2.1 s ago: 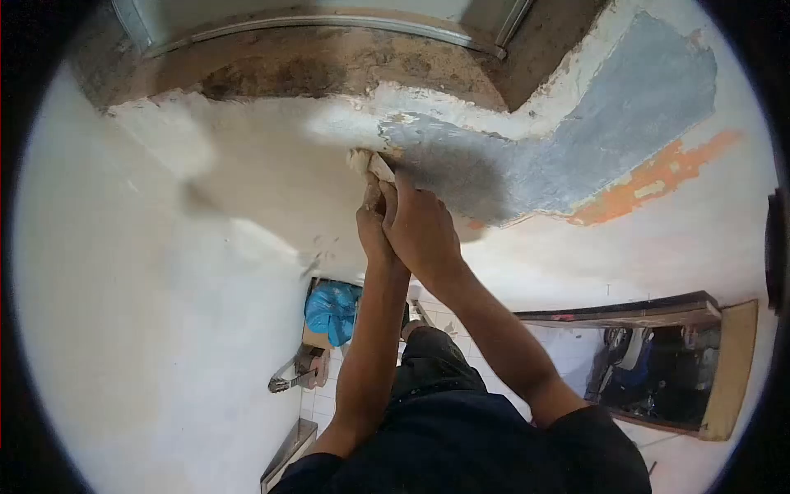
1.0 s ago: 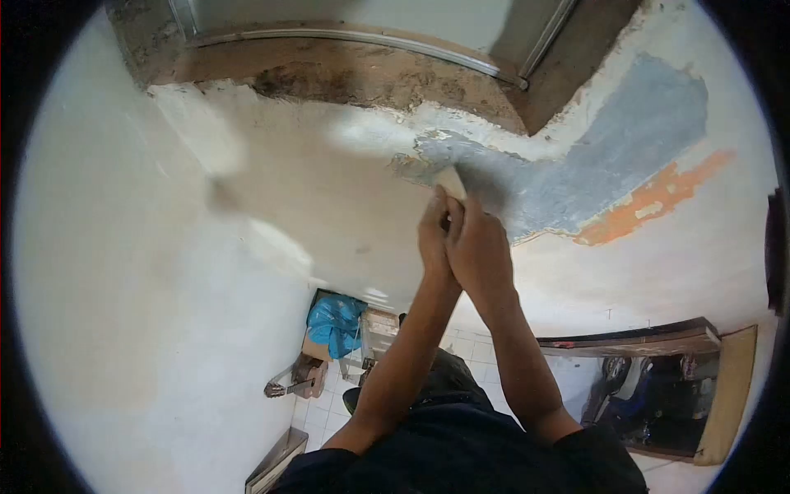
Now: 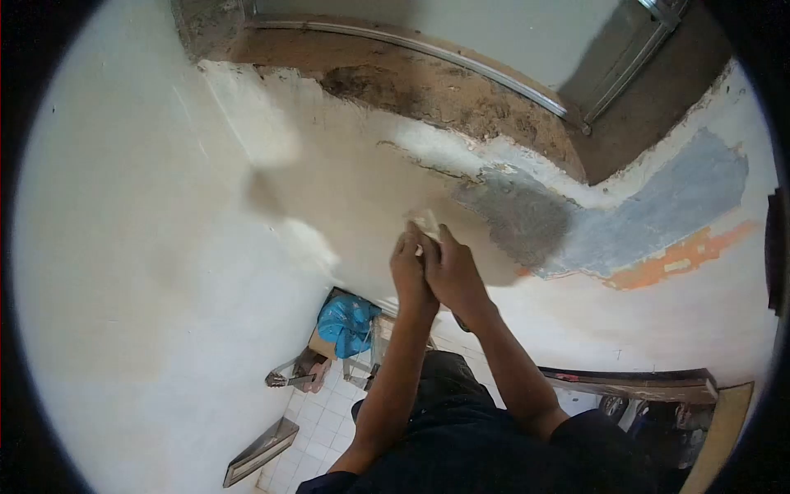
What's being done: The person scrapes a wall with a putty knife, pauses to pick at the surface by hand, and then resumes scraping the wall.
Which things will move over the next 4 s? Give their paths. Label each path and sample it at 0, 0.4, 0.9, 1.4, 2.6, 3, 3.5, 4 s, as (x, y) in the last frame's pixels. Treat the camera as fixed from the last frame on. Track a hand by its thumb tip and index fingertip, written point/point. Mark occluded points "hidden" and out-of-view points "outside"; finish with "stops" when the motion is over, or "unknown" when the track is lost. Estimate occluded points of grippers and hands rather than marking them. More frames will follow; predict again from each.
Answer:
putty knife with green-black handle: (436, 247) (467, 256) (467, 263) (502, 227) (486, 201) (498, 222) (464, 226) (450, 191)
left hand: (406, 228)/(425, 233) (446, 220)/(459, 231) (452, 243)/(466, 243) (487, 218)/(507, 224) (462, 189)/(486, 192) (478, 211)/(493, 219) (449, 218)/(469, 225) (436, 190)/(458, 197)
right hand: (426, 242)/(434, 235) (476, 242)/(465, 254) (458, 267)/(465, 251) (502, 234)/(508, 232) (481, 216)/(489, 202) (491, 233)/(503, 218) (457, 246)/(467, 245) (448, 207)/(455, 212)

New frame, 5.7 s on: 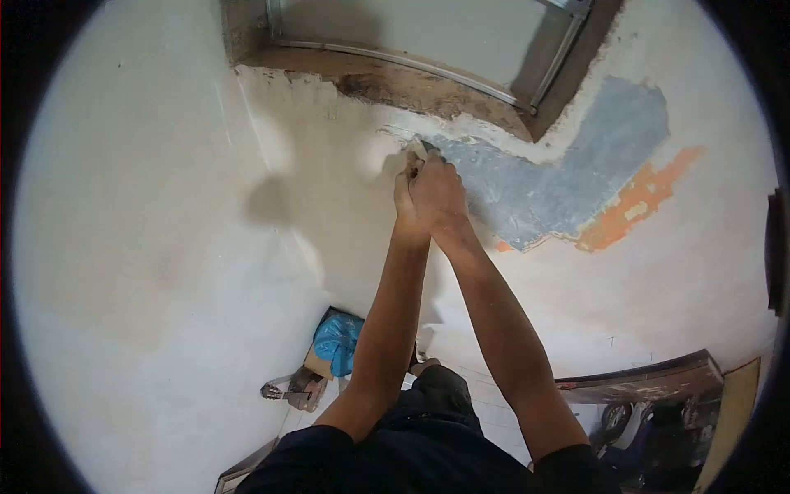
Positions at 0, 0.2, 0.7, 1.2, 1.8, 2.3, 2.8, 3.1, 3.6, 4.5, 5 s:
putty knife with green-black handle: (422, 158) (437, 161) (420, 155) (371, 146) (386, 142) (378, 143) (389, 145) (415, 165) (393, 150) (463, 224) (474, 247)
left hand: (410, 169)/(428, 161) (425, 169)/(445, 161) (408, 167)/(428, 159) unknown
right hand: (418, 169)/(430, 171) (432, 175)/(443, 174) (417, 169)/(429, 166) (373, 151)/(380, 136) (392, 158)/(402, 155) (380, 157)/(388, 159) (385, 156)/(395, 154) (404, 175)/(410, 170) (385, 159)/(395, 153) (455, 206)/(457, 216) (464, 233)/(466, 239)

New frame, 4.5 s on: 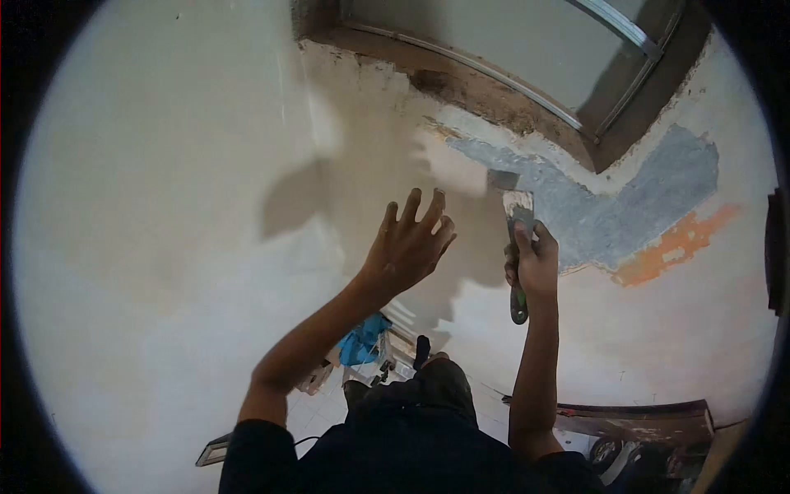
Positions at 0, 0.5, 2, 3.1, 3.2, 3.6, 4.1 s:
putty knife with green-black handle: (520, 241) (523, 264) (468, 234) (490, 290) (483, 314) (475, 310) (479, 307)
left hand: (445, 234)/(435, 220) (427, 238)/(427, 215) (371, 287)/(356, 288) (400, 328)/(387, 322) (404, 332)/(391, 323) (404, 337)/(407, 310) (411, 335)/(410, 321)
right hand: (516, 222)/(514, 231) (517, 249)/(517, 255) (399, 267)/(429, 208) (433, 318)/(441, 280) (428, 335)/(428, 301) (418, 335)/(430, 316) (425, 334)/(435, 316)

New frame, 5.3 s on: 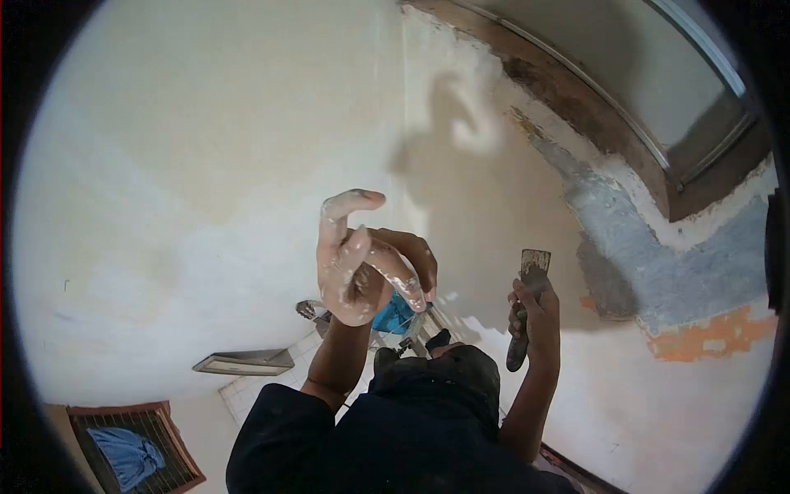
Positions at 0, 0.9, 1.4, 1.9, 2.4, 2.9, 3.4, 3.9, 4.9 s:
putty knife with green-black handle: (528, 300) (510, 309) (503, 312) (497, 308) (492, 310) (506, 301) (554, 183) (548, 161) (549, 172)
left hand: (353, 247)/(368, 184) (335, 342)/(319, 294) (302, 338)/(290, 280) (266, 313)/(264, 279) (279, 322)/(276, 285) (426, 253)/(427, 249) (531, 195)/(549, 204) (540, 194)/(560, 186) (543, 203)/(564, 200)
right hand: (517, 281)/(521, 283) (498, 291)/(502, 290) (491, 294)/(494, 294) (486, 291)/(490, 290) (481, 291)/(485, 293) (510, 281)/(508, 278) (552, 184)/(561, 180) (542, 168)/(550, 160) (539, 175)/(549, 172)

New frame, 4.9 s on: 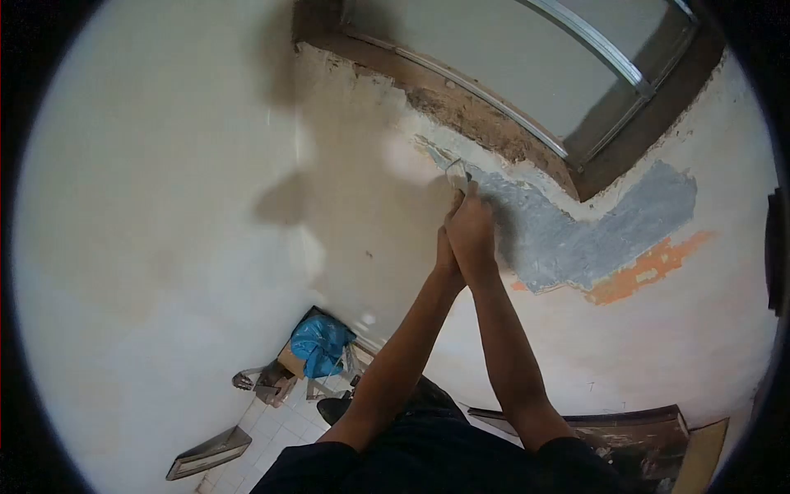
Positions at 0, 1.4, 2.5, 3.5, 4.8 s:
putty knife with green-black handle: (462, 189) (440, 165) (453, 219) (438, 191) (451, 201)
left hand: (461, 218)/(480, 209) (446, 196)/(466, 193) (445, 219)/(455, 221) (423, 197)/(431, 197) (437, 199)/(443, 202)
right hand: (455, 194)/(462, 189) (435, 176)/(444, 172) (457, 199)/(457, 193) (437, 177)/(432, 179) (459, 182)/(444, 190)

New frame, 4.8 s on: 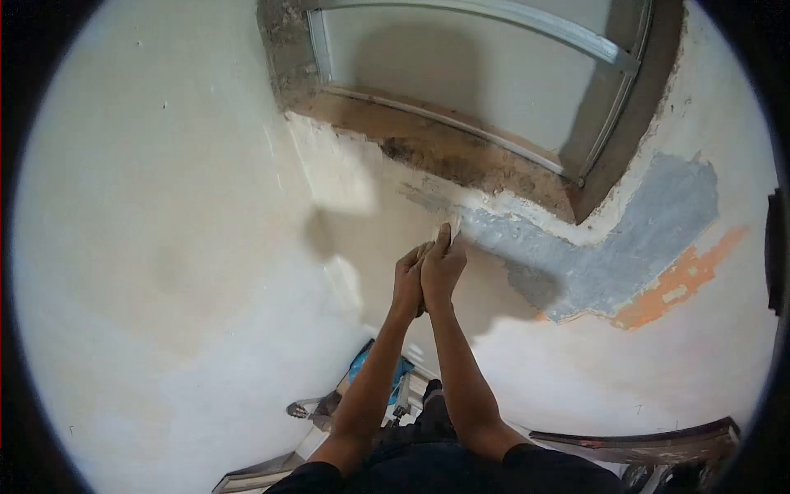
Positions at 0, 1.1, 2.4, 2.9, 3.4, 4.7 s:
putty knife with green-black handle: (443, 243) (460, 238) (443, 230) (457, 248) (456, 246) (481, 249)
left hand: (428, 244)/(438, 244) (446, 246)/(458, 249) (422, 238)/(434, 237) (437, 252)/(447, 252) (438, 248)/(447, 247) (468, 264)/(474, 271)
right hand: (445, 224)/(436, 233) (463, 227)/(454, 231) (439, 217)/(440, 212) (458, 229)/(448, 243) (456, 223)/(451, 229) (484, 244)/(475, 249)

